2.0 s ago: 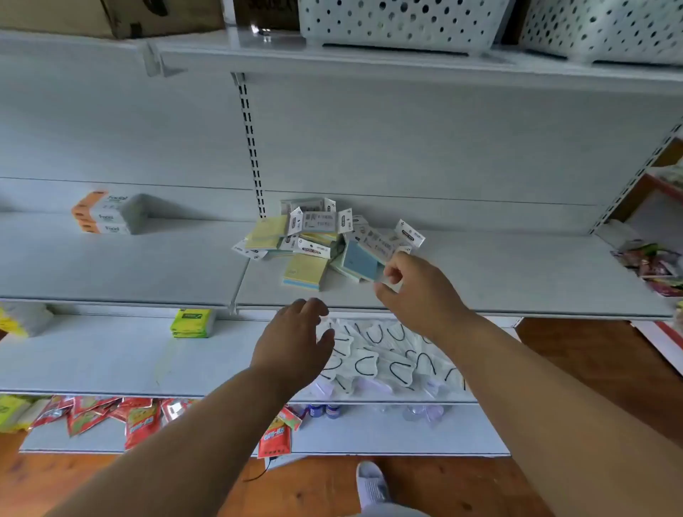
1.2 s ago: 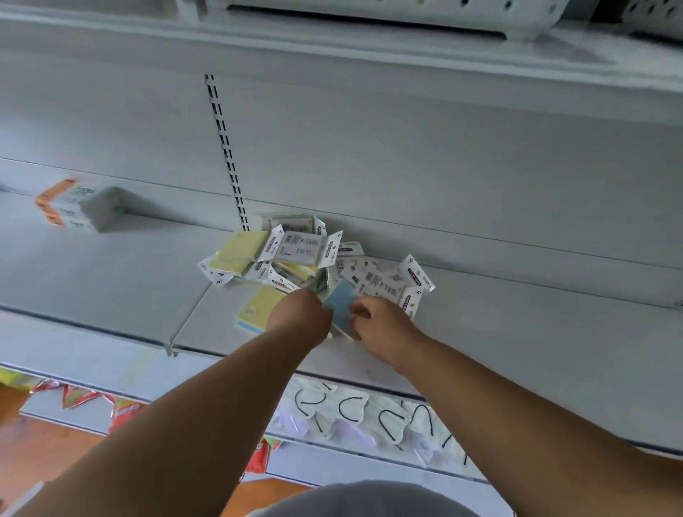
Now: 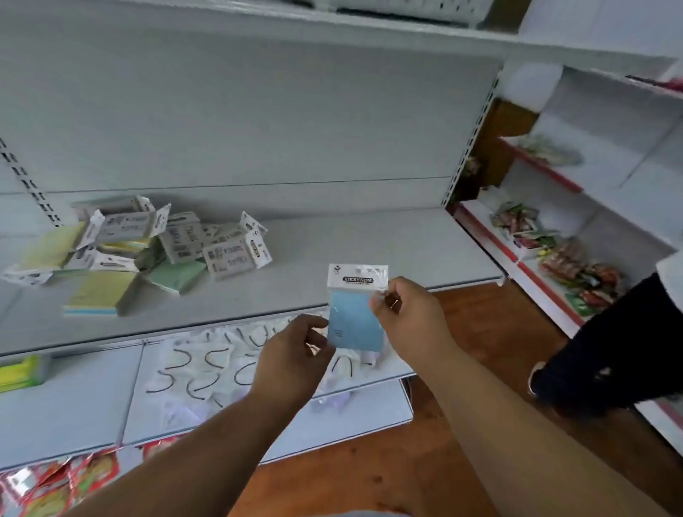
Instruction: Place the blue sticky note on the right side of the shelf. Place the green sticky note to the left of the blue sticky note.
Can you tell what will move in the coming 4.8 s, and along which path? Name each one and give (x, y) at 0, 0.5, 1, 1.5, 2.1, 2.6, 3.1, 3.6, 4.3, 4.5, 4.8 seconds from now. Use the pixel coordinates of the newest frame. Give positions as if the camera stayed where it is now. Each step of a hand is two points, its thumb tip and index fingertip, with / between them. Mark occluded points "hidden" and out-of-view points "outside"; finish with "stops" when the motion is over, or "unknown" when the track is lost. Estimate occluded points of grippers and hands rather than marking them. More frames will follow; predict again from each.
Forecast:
blue sticky note pack: (356, 310) (438, 257) (431, 219) (426, 224) (437, 223) stops
green sticky note pack: (235, 256) (235, 256) (235, 256) (235, 256) (235, 256) (230, 249) (315, 237) (388, 231) stops
left hand: (332, 342)/(327, 325) (428, 271)/(424, 263) (432, 226)/(425, 222) (435, 229)/(423, 225) (295, 284)/(293, 287) (247, 301)/(205, 273) (294, 251)/(302, 251) (379, 238)/(375, 240) (362, 238)/(354, 237) (309, 247)/(302, 246) (239, 263)/(226, 254)
right hand: (373, 295)/(383, 303) (455, 240)/(463, 246) (450, 207)/(449, 208) (437, 209)/(440, 205) (307, 261)/(310, 261) (245, 238)/(239, 243) (328, 203)/(322, 203) (400, 218)/(407, 220) (369, 218)/(375, 220) (315, 225)/(309, 222) (251, 243)/(243, 233)

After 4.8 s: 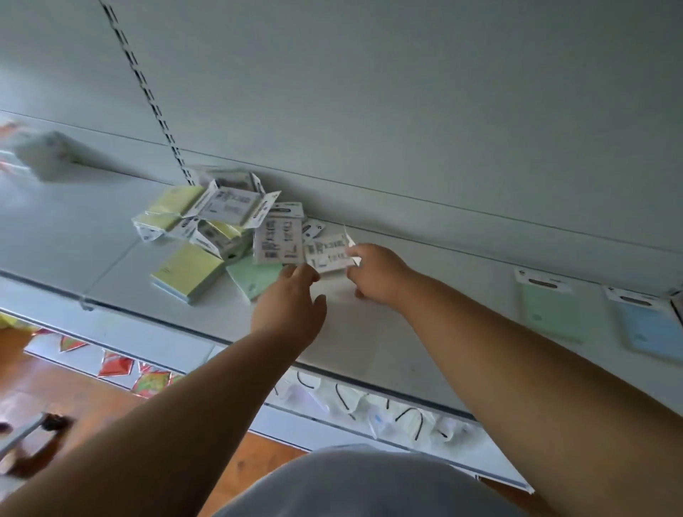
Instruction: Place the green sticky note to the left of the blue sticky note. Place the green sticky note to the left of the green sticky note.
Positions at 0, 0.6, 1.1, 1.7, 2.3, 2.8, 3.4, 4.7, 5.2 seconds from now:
green sticky note pack: (331, 253) (350, 251) (501, 303) (557, 305) (552, 304) (552, 304) (552, 304) hidden hidden
green sticky note pack: (279, 237) (279, 237) (279, 237) (279, 237) (279, 237) (282, 239) (332, 246) hidden (569, 304)
left hand: (322, 291)/(314, 273) (325, 264)/(334, 274) (469, 309)/(472, 313) (538, 302)/(517, 300) (398, 286)/(396, 284) (272, 263)/(264, 239) (306, 268)/(313, 271) (499, 316)/(488, 301) (271, 285)/(261, 265)
right hand: (348, 268)/(345, 249) (380, 226)/(377, 226) (523, 286)/(533, 279) (570, 285)/(582, 278) (440, 261)/(446, 265) (291, 238)/(292, 242) (356, 243)/(361, 260) (525, 279)/(547, 285) (298, 258)/(308, 263)

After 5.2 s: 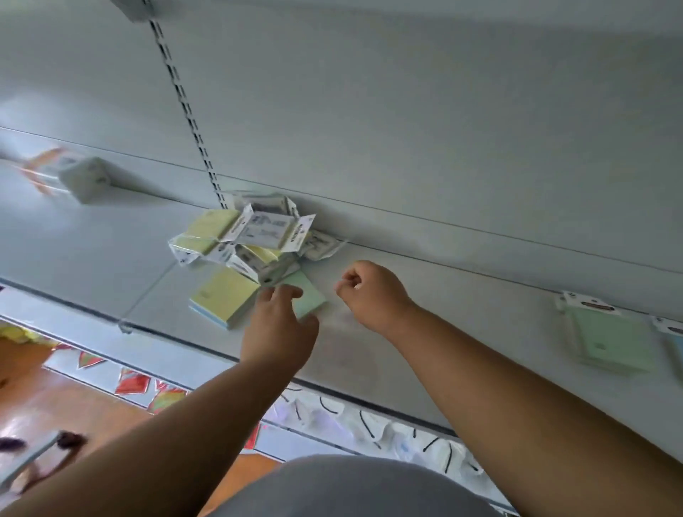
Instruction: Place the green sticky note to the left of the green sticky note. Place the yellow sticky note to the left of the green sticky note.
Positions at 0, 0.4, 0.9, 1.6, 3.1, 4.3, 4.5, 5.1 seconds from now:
green sticky note pack: (303, 292) (310, 299) (501, 313) (608, 333) stops
yellow sticky note pack: (225, 292) (225, 292) (225, 292) hidden (304, 301) (476, 313) (502, 315) (502, 315)
left hand: (311, 311)/(300, 290) (290, 316)/(289, 293) (465, 321)/(466, 307) (595, 344)/(586, 327) (280, 319)/(273, 302) (445, 321)/(437, 305) (363, 309)/(359, 296) (211, 308)/(210, 287)
right hand: (337, 284)/(347, 288) (309, 274)/(319, 291) (518, 294)/(531, 309) (631, 307)/(656, 313) (323, 280)/(326, 302) (478, 292)/(487, 291) (391, 285)/(399, 290) (249, 288)/(253, 287)

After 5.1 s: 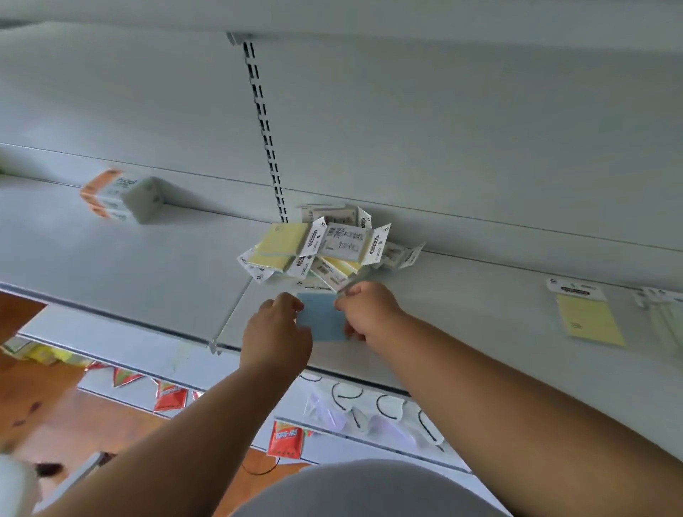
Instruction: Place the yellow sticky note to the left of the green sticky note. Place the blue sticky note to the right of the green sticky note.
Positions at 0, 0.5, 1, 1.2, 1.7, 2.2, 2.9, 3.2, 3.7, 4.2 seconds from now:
blue sticky note pack: (321, 314) (489, 307) outside outside outside outside stops
yellow sticky note pack: (347, 242) (347, 242) (347, 242) (347, 242) (347, 242) (347, 242) (350, 245) (381, 250) (545, 312) (603, 312)
left hand: (303, 325)/(298, 304) (475, 329)/(460, 314) outside outside outside (591, 334)/(586, 317) (350, 294)/(341, 262) (360, 261)/(349, 276) (518, 323)/(512, 322) (571, 320)/(556, 316)
right hand: (336, 302)/(340, 301) (512, 287)/(520, 294) outside outside outside (638, 283)/(646, 285) (380, 256)/(371, 255) (414, 228)/(401, 219) (551, 304)/(575, 318) (604, 299)/(620, 291)

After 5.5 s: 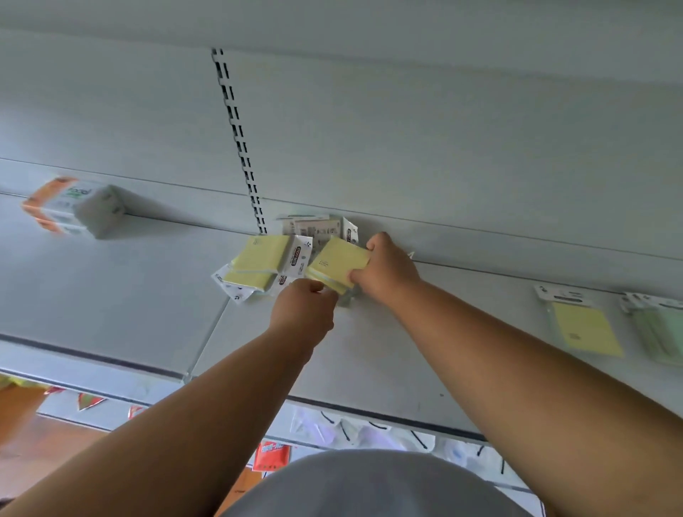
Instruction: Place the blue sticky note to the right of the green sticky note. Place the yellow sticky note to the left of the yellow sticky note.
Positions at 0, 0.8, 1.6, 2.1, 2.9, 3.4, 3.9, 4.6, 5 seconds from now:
yellow sticky note pack: (343, 261) (526, 316) (583, 321) (589, 323) (589, 323) hidden hidden hidden hidden
yellow sticky note pack: hidden (343, 268) (343, 268) (343, 268) (393, 266) (591, 318) (586, 321) (595, 321) (595, 321)
green sticky note pack: hidden (328, 283) (328, 283) (328, 283) (328, 283) (328, 283) (328, 283) (337, 277) (307, 247)
left hand: (324, 298)/(330, 304) (503, 333)/(498, 340) (564, 335)/(546, 331) (386, 305)/(381, 298) (369, 285)/(362, 282) (565, 331)/(555, 325) (565, 331)/(551, 322) (338, 309)/(317, 279) (295, 265)/(293, 276)
right hand: (352, 274)/(369, 247) (545, 297)/(551, 287) (585, 295)/(594, 284) (404, 283)/(404, 280) (410, 277)/(424, 261) (604, 303)/(621, 317) (603, 306)/(612, 308) (352, 286)/(347, 273) (355, 266)/(352, 269)

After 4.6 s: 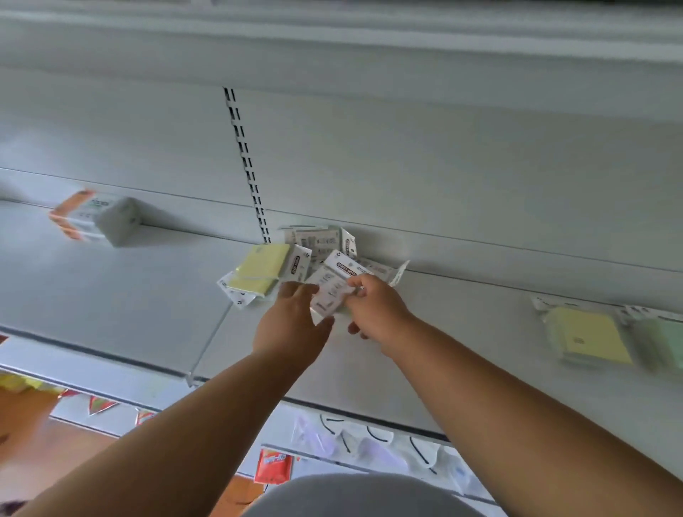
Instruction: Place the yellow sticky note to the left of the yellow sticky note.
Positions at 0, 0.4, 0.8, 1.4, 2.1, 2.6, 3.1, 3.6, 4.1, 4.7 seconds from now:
green sticky note pack: (333, 284) (304, 254) (427, 288) outside outside stops
blue sticky note pack: (381, 271) (381, 271) (381, 271) (381, 271) (381, 271) (381, 271) (376, 271) (378, 276) (388, 287) (641, 376)
left hand: (332, 315)/(313, 286) (292, 270)/(290, 282) (397, 314)/(395, 323) outside/(679, 367) outside/(665, 362) (440, 340)/(431, 347) (327, 317)/(321, 302) (353, 301)/(349, 270) (372, 300)/(368, 310) (631, 392)/(623, 385)
right hand: (346, 293)/(343, 281) (350, 273)/(346, 276) (436, 282)/(446, 293) outside outside (460, 301)/(470, 312) (379, 287)/(377, 281) (396, 283)/(392, 286) (410, 269)/(413, 289) (682, 359)/outside

